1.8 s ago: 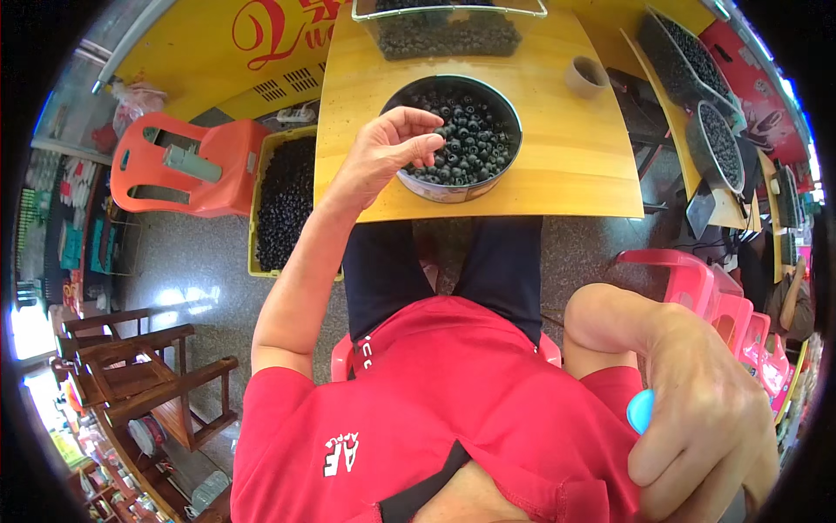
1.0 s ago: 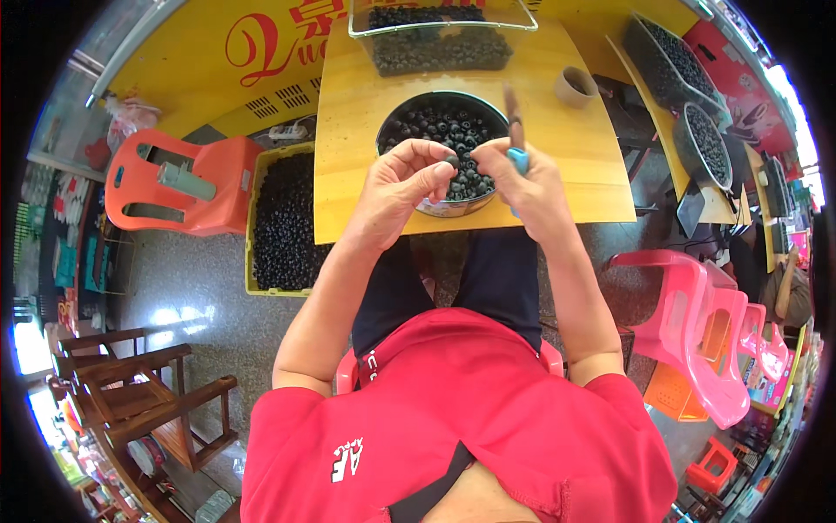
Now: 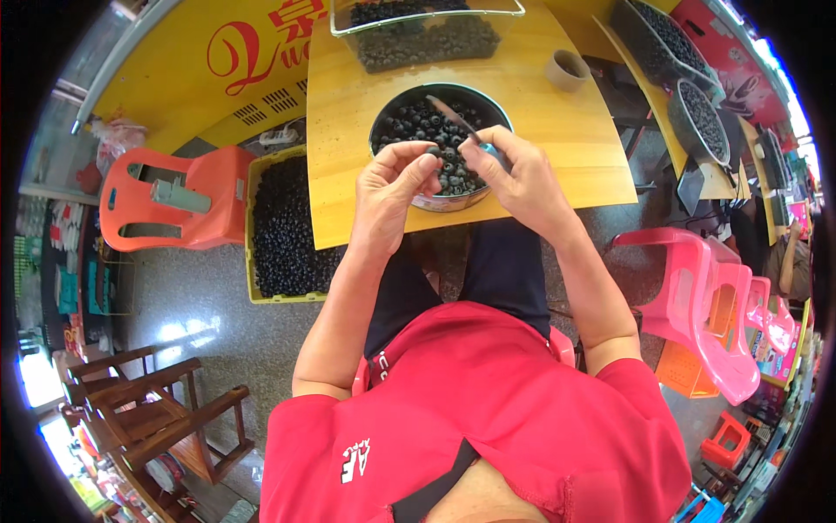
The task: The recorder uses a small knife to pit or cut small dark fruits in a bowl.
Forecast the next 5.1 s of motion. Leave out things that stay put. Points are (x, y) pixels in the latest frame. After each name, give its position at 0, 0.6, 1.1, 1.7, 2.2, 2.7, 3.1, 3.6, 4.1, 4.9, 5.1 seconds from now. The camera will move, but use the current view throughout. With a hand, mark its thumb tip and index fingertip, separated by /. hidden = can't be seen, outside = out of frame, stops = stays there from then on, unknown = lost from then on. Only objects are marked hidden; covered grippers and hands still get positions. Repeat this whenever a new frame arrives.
small knife with blue handle: (475, 137) (451, 154) (470, 136) (466, 132) (456, 152) (496, 121) (503, 130) (493, 128) (491, 121) (480, 127) (484, 123)
small dark fruit: (434, 152) (437, 153) (426, 152) (437, 158) (433, 152) (380, 147) hidden hidden hidden hidden hidden
left hand: (430, 160)/(433, 147) (430, 157)/(427, 152) (418, 164)/(420, 149) (432, 167)/(432, 154) (427, 162)/(427, 151) (365, 124)/(386, 117) (434, 154)/(427, 147) (437, 160)/(425, 155) (441, 158)/(432, 149) (457, 152)/(451, 132) (451, 147)/(443, 129)
right hand: (469, 151)/(472, 151) (465, 164)/(463, 152) (465, 151)/(468, 145) (451, 146)/(451, 157) (458, 162)/(462, 153) (495, 137)/(499, 125) (500, 142)/(505, 134) (491, 141)/(485, 140) (489, 134)/(480, 137) (465, 133)/(455, 144) (467, 132)/(458, 134)

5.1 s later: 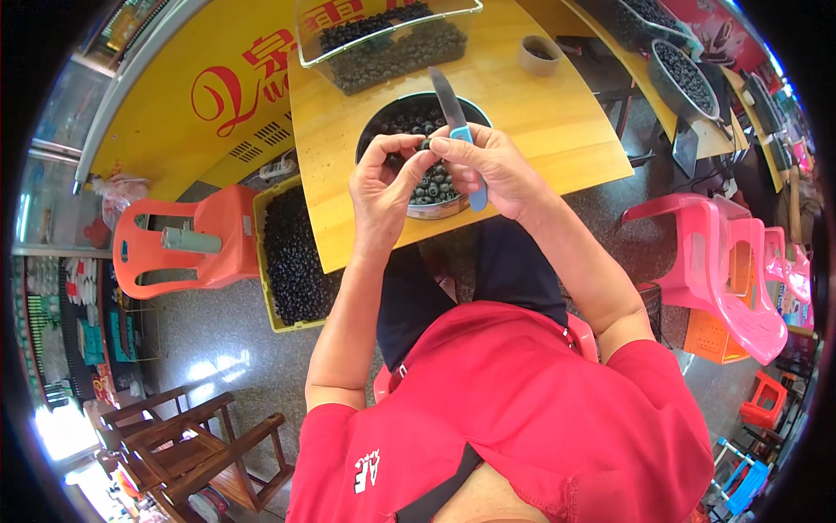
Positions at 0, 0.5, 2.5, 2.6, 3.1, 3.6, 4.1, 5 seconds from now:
small knife with blue handle: (458, 128) (465, 131) (451, 134) (452, 134) (497, 123) (500, 132) (475, 130) (465, 135)
small dark fruit: (427, 144) (430, 154) (422, 162) (422, 161) (364, 158) hidden hidden hidden
small dark fruit: hidden hidden hidden hidden hidden (424, 146) (437, 146) (435, 160)
left hand: (431, 158)/(421, 142) (439, 163)/(428, 152) (424, 174)/(421, 161) (425, 175)/(421, 161) (347, 130)/(363, 138) (429, 154)/(423, 142) (441, 155)/(432, 145) (431, 167)/(431, 156)
right hand: (444, 141)/(437, 144) (442, 145)/(441, 150) (437, 154)/(441, 161) (435, 152)/(438, 163) (474, 130)/(472, 142) (481, 138)/(478, 152) (449, 139)/(444, 147) (446, 150)/(446, 155)

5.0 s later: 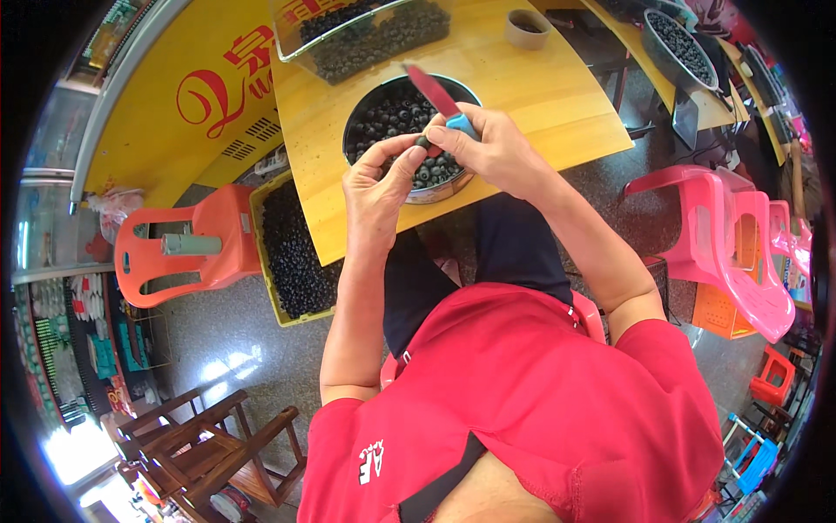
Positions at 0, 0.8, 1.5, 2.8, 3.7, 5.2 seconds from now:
small knife with blue handle: (452, 115) (436, 141) (440, 118) (508, 110) (459, 112) (432, 139)
left hand: (419, 151)/(418, 139) (402, 154)/(406, 149) (408, 158)/(406, 143) (421, 121)/(414, 118) (418, 141)/(415, 127) (411, 146)/(408, 136)
right hand: (433, 132)/(434, 137) (449, 146)/(449, 136) (422, 134)/(421, 136) (486, 111)/(482, 122) (437, 120)/(429, 128) (441, 147)/(443, 135)

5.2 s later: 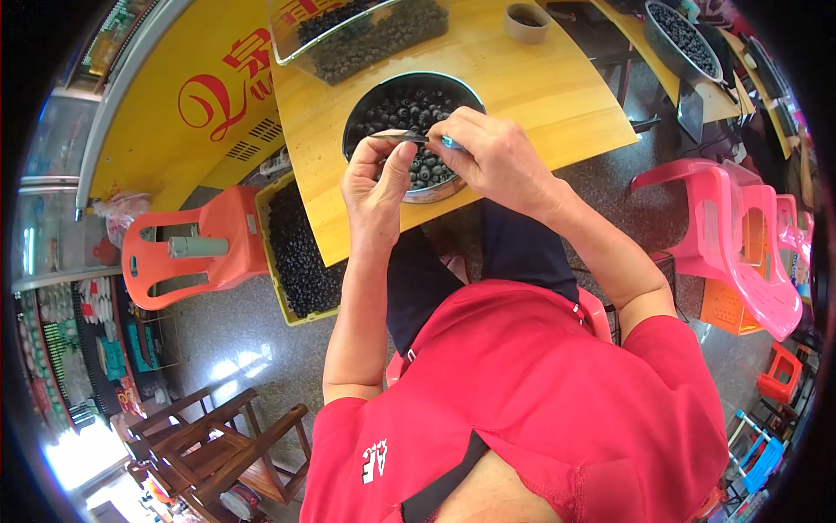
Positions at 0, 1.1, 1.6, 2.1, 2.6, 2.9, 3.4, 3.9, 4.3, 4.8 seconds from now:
small knife with blue handle: (430, 139) (431, 122) (425, 149) (443, 126) (475, 115) (480, 112) (486, 113) (479, 111) (458, 110) (448, 116)
small dark fruit: (410, 139) (413, 147) (407, 152) (425, 159) (284, 236) hidden hidden hidden hidden hidden
small dark fruit: hidden hidden hidden hidden hidden hidden hidden (435, 127) (420, 132) (416, 141)
left hand: (409, 147)/(406, 137) (413, 159)/(410, 148) (406, 161)/(406, 149) (426, 169)/(421, 156) (262, 228)/(270, 221) (257, 241)/(268, 236) (422, 153)/(425, 138) (430, 139)/(428, 123) (419, 144)/(414, 128) (416, 151)/(415, 137)
right hand: (440, 147)/(441, 135) (431, 140)/(436, 142) (443, 153)/(441, 141) (429, 143)/(429, 150) (455, 122)/(455, 137) (461, 118)/(461, 133) (469, 118)/(465, 132) (461, 115)/(452, 127) (435, 124)/(430, 127) (424, 136)/(423, 132)

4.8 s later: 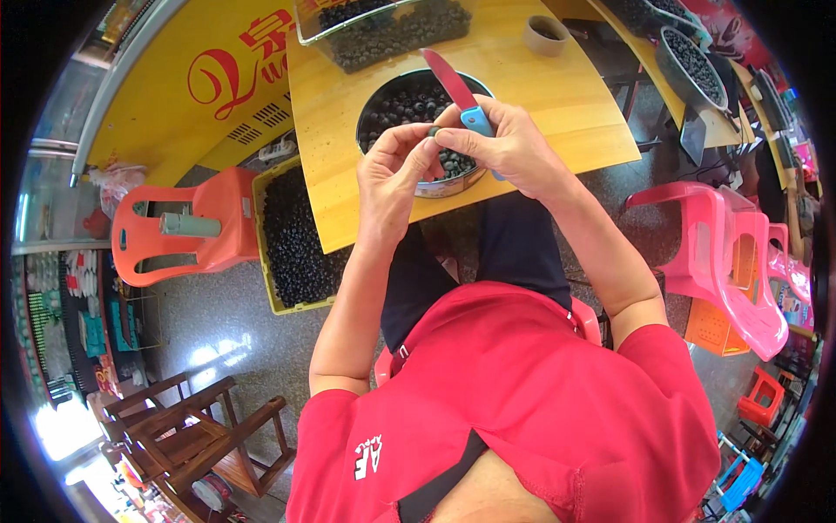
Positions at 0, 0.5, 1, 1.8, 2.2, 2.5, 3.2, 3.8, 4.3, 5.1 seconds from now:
small knife with blue handle: (470, 111) (469, 112) (444, 142) (465, 116) (472, 116) (522, 97) (494, 113) (477, 112) (480, 113) (471, 114)
small dark fruit: (435, 132) (435, 144) (428, 138) (424, 144) (425, 147) hidden hidden hidden hidden hidden
small dark fruit: hidden hidden hidden hidden hidden hidden (451, 132) (434, 137) (440, 131) (435, 138)
left hand: (433, 143)/(432, 129) (433, 154)/(435, 142) (422, 143)/(424, 140) (418, 153)/(421, 137) (423, 159)/(425, 138) (400, 115)/(407, 110) (457, 140)/(448, 122) (446, 143)/(433, 129) (443, 142)/(437, 124) (433, 147)/(429, 135)
right hand: (445, 127)/(443, 124) (446, 133)/(442, 137) (459, 149)/(463, 139) (443, 135)/(443, 142) (448, 132)/(445, 143) (501, 102)/(494, 112) (469, 118)/(460, 126) (448, 122)/(446, 126) (454, 117)/(455, 128) (449, 122)/(447, 134)

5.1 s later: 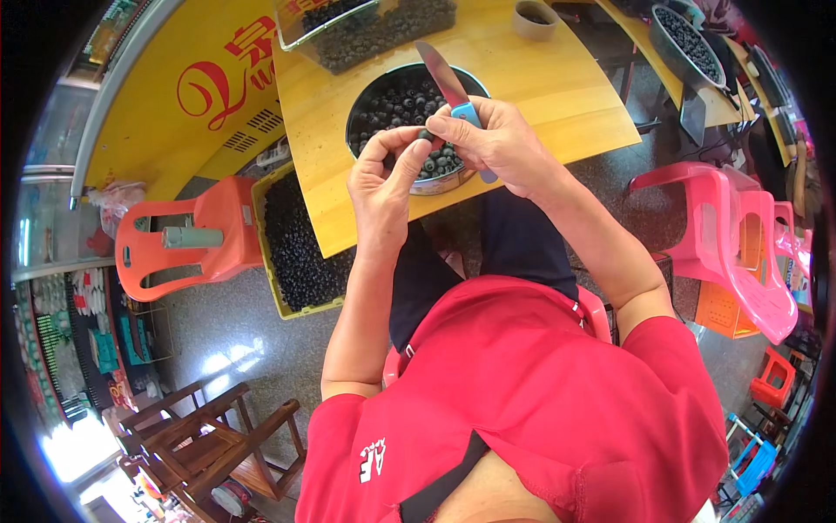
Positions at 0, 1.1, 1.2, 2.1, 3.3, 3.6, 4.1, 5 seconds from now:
small knife with blue handle: (461, 107) (460, 113) (460, 112) (437, 142) (435, 142) (434, 144) (461, 100) (484, 104)
small dark fruit: (426, 135) (421, 138) (421, 138) (417, 141) (417, 142) (417, 144) (378, 154) hidden
left hand: (424, 145)/(420, 132) (421, 150)/(417, 134) (422, 150)/(418, 135) (416, 149)/(414, 135) (416, 152)/(412, 139) (417, 153)/(414, 140) (366, 131)/(378, 131) (455, 131)/(447, 115)
right hand: (439, 118)/(438, 130) (436, 128)/(432, 134) (436, 128)/(433, 135) (449, 144)/(449, 131) (438, 149)/(440, 138) (446, 148)/(445, 135) (460, 117)/(464, 108) (468, 108)/(461, 126)

